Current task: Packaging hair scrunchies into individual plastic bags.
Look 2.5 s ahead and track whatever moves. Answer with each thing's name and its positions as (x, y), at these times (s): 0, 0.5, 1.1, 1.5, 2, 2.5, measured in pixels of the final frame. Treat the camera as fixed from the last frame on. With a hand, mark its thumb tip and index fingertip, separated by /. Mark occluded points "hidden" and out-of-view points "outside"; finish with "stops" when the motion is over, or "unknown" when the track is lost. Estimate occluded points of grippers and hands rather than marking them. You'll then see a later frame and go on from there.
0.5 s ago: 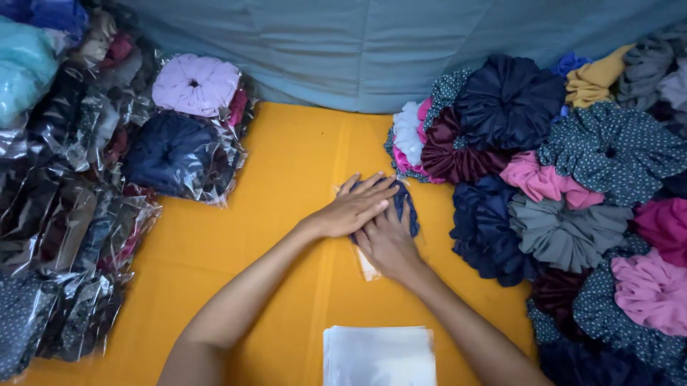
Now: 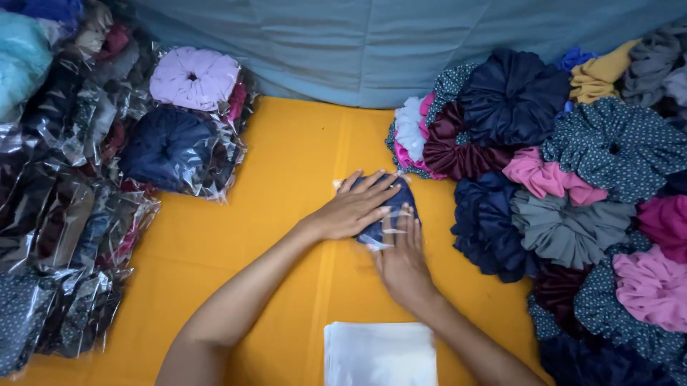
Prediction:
left hand: (386, 211)/(400, 190) (387, 218)/(402, 191) (387, 223)/(407, 202) (387, 224)/(405, 204) (386, 226)/(404, 205) (384, 233)/(404, 216)
right hand: (371, 248)/(385, 215) (376, 247)/(381, 212) (375, 264)/(384, 240) (386, 268)/(387, 245) (426, 228)/(428, 209) (421, 245)/(417, 226)

